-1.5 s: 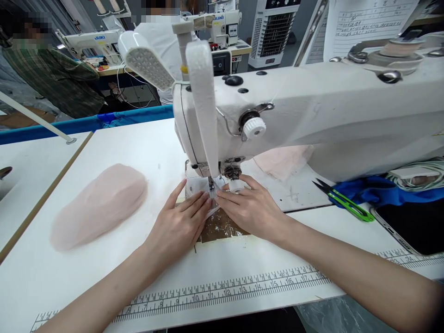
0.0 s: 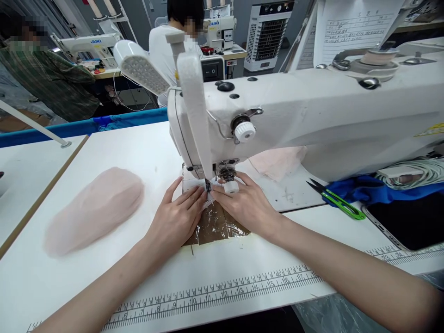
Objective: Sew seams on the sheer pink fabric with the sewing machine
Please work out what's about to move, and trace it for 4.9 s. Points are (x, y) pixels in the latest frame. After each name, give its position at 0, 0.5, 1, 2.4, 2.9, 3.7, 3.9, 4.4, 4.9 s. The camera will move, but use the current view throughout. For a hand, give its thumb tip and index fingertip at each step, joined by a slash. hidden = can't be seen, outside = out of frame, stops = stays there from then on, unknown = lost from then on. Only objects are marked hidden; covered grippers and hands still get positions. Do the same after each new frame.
sheer pink fabric piece: (207, 190) (207, 192) (208, 207) (211, 204) (211, 201) (210, 198) stops
left hand: (201, 205)/(211, 196) (209, 213)/(210, 193) (194, 205)/(209, 195) (200, 213)/(212, 199) (201, 212)/(211, 194) (200, 212)/(210, 196) (200, 211)/(210, 196) (199, 209)/(211, 194) (194, 202)/(207, 195)
right hand: (226, 192)/(217, 196) (225, 193)/(216, 195) (220, 207)/(212, 207) (217, 199)/(213, 186) (213, 223)/(214, 205) (222, 203)/(216, 208) (223, 203)/(215, 208) (225, 199)/(215, 205) (217, 201)/(215, 205)

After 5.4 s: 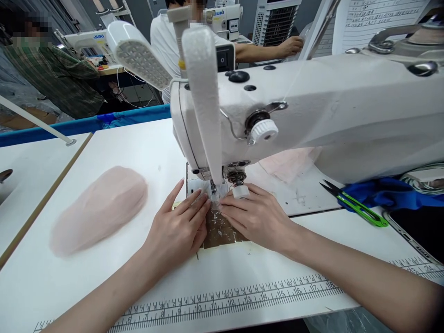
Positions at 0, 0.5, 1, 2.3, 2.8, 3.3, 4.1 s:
sheer pink fabric piece: (215, 197) (214, 196) (214, 194) (216, 233) (215, 271) (184, 302) (92, 200)
left hand: (204, 217)/(215, 204) (203, 213)/(214, 200) (205, 211)/(214, 196) (209, 223)/(210, 222) outside (164, 226)/(192, 238) (58, 180)/(75, 177)
right hand: (228, 206)/(221, 210) (226, 206)/(220, 207) (222, 206)/(219, 204) (219, 241)/(216, 230) (214, 243)/(202, 245) (189, 255)/(150, 291) (120, 182)/(102, 164)

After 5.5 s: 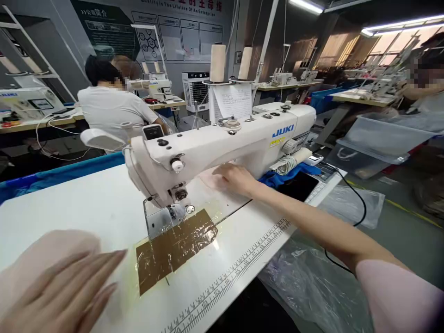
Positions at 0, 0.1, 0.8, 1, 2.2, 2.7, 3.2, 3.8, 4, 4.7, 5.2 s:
sheer pink fabric piece: (212, 179) (212, 179) (221, 181) (219, 179) hidden hidden (183, 246) (183, 249) (182, 250) (181, 258) (186, 253)
right hand: (222, 180)/(212, 180) (223, 175)/(216, 176) (222, 171)/(219, 172) (226, 180)/(224, 183) unknown

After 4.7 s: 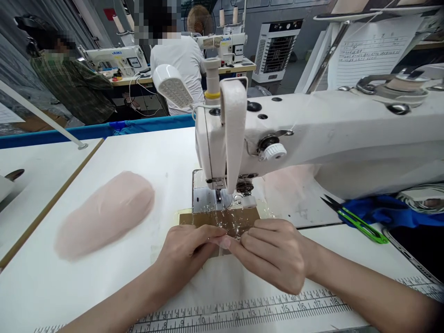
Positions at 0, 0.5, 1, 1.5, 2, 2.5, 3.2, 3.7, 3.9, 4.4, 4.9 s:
sheer pink fabric piece: (222, 259) (223, 246) (226, 244) (231, 238) (231, 235) (231, 233) (229, 231) (224, 213) (225, 213) (226, 229) (225, 223)
left hand: (216, 236)/(224, 236) (215, 225)/(216, 208) (218, 224)/(227, 215) (221, 223)/(226, 209) (222, 224)/(226, 209) (223, 222)/(224, 206) (208, 236)/(215, 251) (214, 217)/(217, 219) (217, 211)/(204, 230) (219, 248)/(229, 235) (214, 242)/(228, 226)
right hand: (239, 248)/(232, 247) (224, 211)/(225, 216) (231, 213)/(232, 214) (231, 207)/(231, 204) (233, 206)/(229, 202) (232, 205)/(230, 201) (242, 232)/(252, 242) (245, 204)/(231, 202) (238, 206)/(234, 208) (244, 233)/(238, 240) (242, 227)/(236, 237)

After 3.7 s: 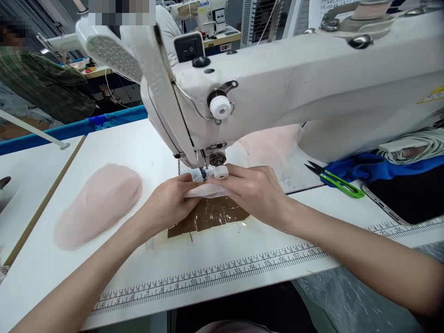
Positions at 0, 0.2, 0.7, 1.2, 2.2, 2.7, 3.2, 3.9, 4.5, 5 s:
sheer pink fabric piece: (206, 190) (207, 189) (211, 204) (210, 199) (206, 187) (207, 193) (207, 194) (205, 187) (204, 184) (204, 181)
left hand: (198, 195)/(203, 197) (200, 189)/(189, 207) (203, 222)/(214, 209) (200, 217)/(213, 202) (200, 190)/(208, 188) (200, 206)/(211, 195) (198, 205)/(210, 193) (194, 201)/(207, 191) (194, 196)/(205, 187) (195, 193)/(205, 184)
right hand: (223, 177)/(211, 178) (216, 180)/(215, 183) (228, 205)/(222, 213) (225, 200)/(220, 210) (214, 182)/(211, 188) (214, 193)/(213, 199) (217, 193)/(213, 199) (216, 188)/(210, 191) (215, 184)/(211, 188) (216, 181)/(214, 187)

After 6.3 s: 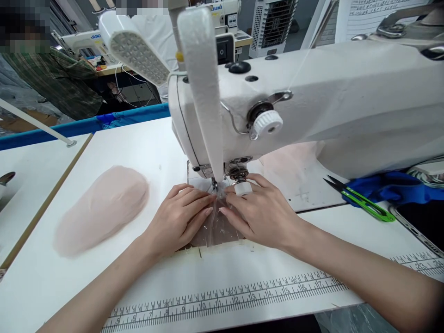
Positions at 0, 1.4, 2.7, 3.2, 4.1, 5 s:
sheer pink fabric piece: (216, 216) (225, 217) (221, 213) (220, 210) (219, 201) (216, 197)
left hand: (207, 207)/(218, 199) (220, 219)/(217, 196) (212, 226)/(220, 210) (211, 221)/(220, 207) (213, 222)/(221, 205) (215, 219)/(216, 199)
right hand: (223, 207)/(229, 205) (228, 196)/(225, 190) (233, 214)/(228, 221) (232, 210)/(226, 214) (230, 210)/(221, 209) (225, 204)/(221, 199)

